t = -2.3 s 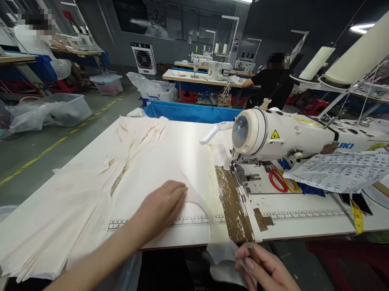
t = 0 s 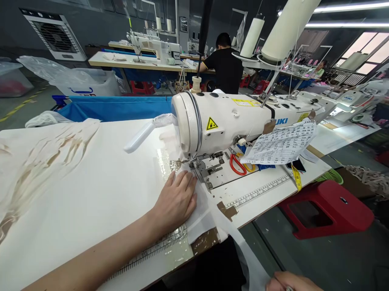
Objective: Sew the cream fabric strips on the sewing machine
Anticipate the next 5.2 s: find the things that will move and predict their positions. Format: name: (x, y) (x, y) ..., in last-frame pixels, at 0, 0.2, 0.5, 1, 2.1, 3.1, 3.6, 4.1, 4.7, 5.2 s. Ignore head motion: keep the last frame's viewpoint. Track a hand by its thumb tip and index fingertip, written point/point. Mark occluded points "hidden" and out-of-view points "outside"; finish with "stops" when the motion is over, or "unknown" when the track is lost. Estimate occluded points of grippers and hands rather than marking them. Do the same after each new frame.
wooden-handled awl: hidden hidden hidden (258, 254) (232, 245) (223, 231) (225, 237) (213, 197) (201, 188) (201, 189)
sheer cream fabric strip: (214, 217) (218, 217) (221, 218) (218, 217) (207, 218) (205, 212) (206, 215) (193, 194) (187, 191) (188, 191)
left hand: (196, 193)/(197, 178) (196, 193)/(197, 179) (196, 194)/(197, 179) (196, 193)/(197, 179) (189, 186)/(193, 174) (194, 193)/(197, 179) (186, 177)/(189, 178) (187, 175)/(187, 177) stops

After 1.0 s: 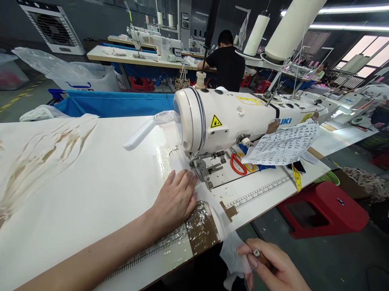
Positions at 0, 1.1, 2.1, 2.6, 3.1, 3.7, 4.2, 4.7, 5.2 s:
wooden-handled awl: (258, 255) (232, 245) (223, 232) (226, 237) (213, 197) (201, 187) (201, 188) (204, 193) (231, 256)
sheer cream fabric strip: (218, 217) (207, 217) (205, 211) (207, 215) (193, 193) (187, 190) (188, 190) (192, 193) (207, 214)
left hand: (196, 192)/(197, 178) (189, 185)/(193, 173) (194, 192)/(197, 178) (186, 176)/(189, 177) (187, 174)/(187, 176) (186, 174)/(186, 175) (188, 173)/(184, 175) (186, 177)/(194, 179) (184, 185)/(195, 178)
right hand: (250, 251)/(236, 251) (227, 245)/(213, 243) (215, 231)/(206, 231) (225, 247)/(209, 231) (213, 202)/(208, 188) (204, 197)/(197, 186) (204, 197)/(197, 186) (208, 203)/(203, 190) (236, 261)/(221, 255)

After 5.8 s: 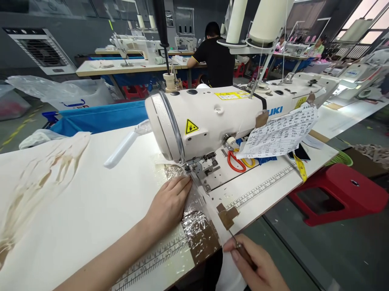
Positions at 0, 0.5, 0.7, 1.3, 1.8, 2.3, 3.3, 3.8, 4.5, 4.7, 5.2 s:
wooden-handled awl: (240, 247) (234, 237) (232, 233) (219, 217) (211, 205) (208, 201) (207, 198) (197, 189) stops
sheer cream fabric strip: (213, 218) (212, 223) (213, 231) (206, 230) (202, 225) (198, 221) (189, 207) (184, 203) stops
left hand: (181, 193)/(192, 181) (179, 191)/(192, 180) (179, 186)/(191, 178) (178, 185)/(190, 179) (179, 187)/(190, 180) (181, 189)/(190, 180) (182, 177)/(184, 180) (183, 177)/(183, 179) (185, 179)/(184, 178) (185, 179)/(184, 177) (179, 178)/(184, 180)

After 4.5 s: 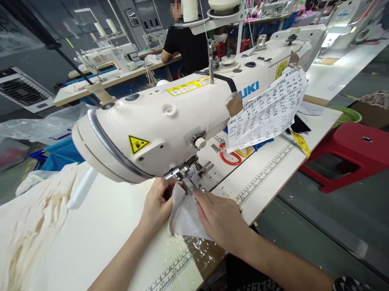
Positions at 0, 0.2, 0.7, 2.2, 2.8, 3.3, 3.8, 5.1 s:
wooden-handled awl: (194, 194) (193, 193) (194, 193) (220, 227) (209, 217) (202, 212) (204, 212) (239, 203)
sheer cream fabric strip: (185, 215) (186, 214) (186, 214) (201, 232) (199, 224) (194, 214) (182, 215) (166, 190)
left hand: (178, 187)/(178, 186) (179, 187)/(178, 185) (172, 188)/(178, 190) (185, 205)/(187, 184) (189, 213)/(192, 188) (189, 212)/(192, 190) (173, 200)/(182, 184) (191, 210)/(192, 189)
right hand: (199, 204)/(193, 195) (200, 205)/(193, 195) (200, 203)/(193, 195) (231, 229)/(215, 223) (218, 221)/(207, 216) (210, 216)/(201, 211) (205, 217)/(196, 210) (232, 203)/(224, 200)

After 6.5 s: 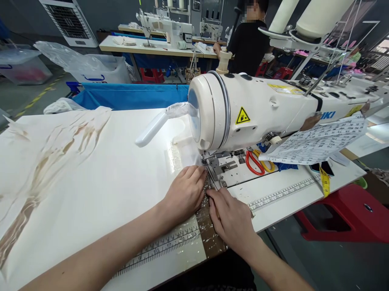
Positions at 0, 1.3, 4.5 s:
wooden-handled awl: (215, 188) (213, 274) (192, 219)
narrow white elastic tape: hidden (218, 241) (223, 216)
left hand: (205, 184)/(209, 172) (187, 184)/(189, 173) (56, 255)/(78, 239)
right hand: (213, 199)/(207, 193) (220, 281)/outside (179, 229)/(168, 208)

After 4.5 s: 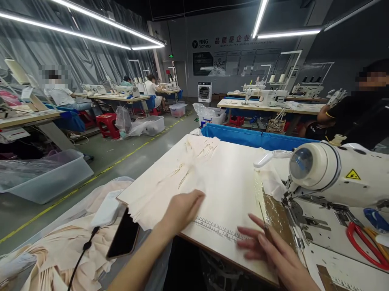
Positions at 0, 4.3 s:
sheer cream fabric strip: (196, 179) (257, 250)
left hand: (198, 198)/(201, 198) (246, 255)/(247, 261)

